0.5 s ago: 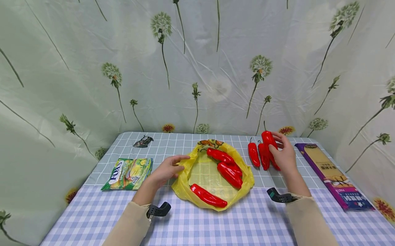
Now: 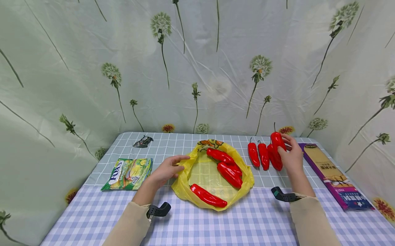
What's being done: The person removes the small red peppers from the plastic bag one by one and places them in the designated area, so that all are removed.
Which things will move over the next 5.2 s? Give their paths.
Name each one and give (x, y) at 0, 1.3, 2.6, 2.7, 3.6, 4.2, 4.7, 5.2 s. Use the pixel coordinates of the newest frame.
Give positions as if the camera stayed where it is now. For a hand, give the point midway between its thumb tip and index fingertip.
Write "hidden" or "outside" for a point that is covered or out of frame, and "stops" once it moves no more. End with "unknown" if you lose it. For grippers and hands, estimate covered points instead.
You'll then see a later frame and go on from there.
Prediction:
red pepper: (279, 146) (288, 156) (284, 157) (284, 157) (286, 160) stops
right hand: (281, 140) (292, 153) (290, 154) (289, 152) (279, 140) (267, 137) (254, 140) (237, 150)

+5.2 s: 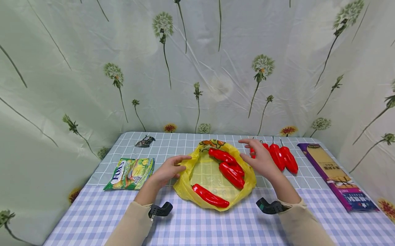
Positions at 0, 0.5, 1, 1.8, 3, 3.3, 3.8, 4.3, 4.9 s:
red pepper: (210, 197) (210, 197) (210, 197) (210, 197) (209, 198) (210, 197) (212, 195) (214, 191) (216, 188)
right hand: (239, 150) (226, 161) (215, 171) (203, 186) (201, 192) (201, 192) (203, 191) (205, 187) (208, 182)

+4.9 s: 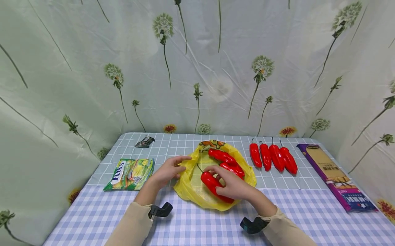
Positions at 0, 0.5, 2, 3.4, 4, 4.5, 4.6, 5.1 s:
red pepper: (215, 188) (220, 183) (249, 174) (266, 186) (268, 187) (269, 187) (269, 187) (269, 182)
right hand: (208, 182) (214, 174) (244, 162) (259, 176) (260, 179) (260, 178) (261, 178) (261, 175)

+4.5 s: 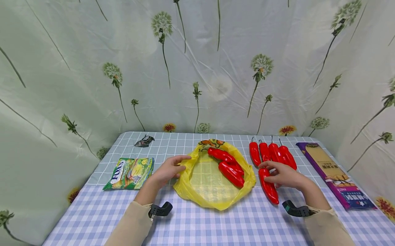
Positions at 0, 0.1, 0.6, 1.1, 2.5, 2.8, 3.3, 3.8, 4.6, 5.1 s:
red pepper: (221, 155) (221, 155) (221, 155) (221, 155) (221, 155) (221, 155) (219, 154) (218, 155) (215, 157) (213, 163)
right hand: (260, 177) (260, 177) (261, 174) (258, 162) (225, 153) (222, 153) (216, 155) (214, 156) (214, 159) (213, 160)

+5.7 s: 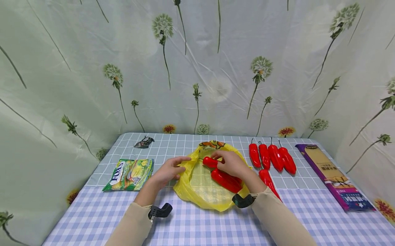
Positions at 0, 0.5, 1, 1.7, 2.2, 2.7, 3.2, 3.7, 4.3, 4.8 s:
red pepper: (214, 164) (220, 162) (227, 161) (239, 164) (251, 160) (262, 161) (272, 167) (276, 170) (279, 176) (281, 179)
right hand: (213, 163) (221, 164) (227, 166) (239, 162) (252, 163) (262, 162) (269, 164) (273, 163) (276, 169) (276, 174)

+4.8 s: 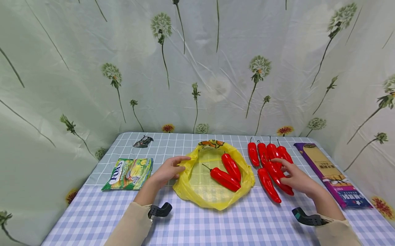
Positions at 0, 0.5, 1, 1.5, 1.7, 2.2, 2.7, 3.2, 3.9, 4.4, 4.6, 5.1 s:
right hand: (275, 173) (275, 175) (273, 176) (272, 177) (273, 176) (267, 167) (258, 157) (243, 156) (229, 162) (220, 173) (218, 175) (214, 180)

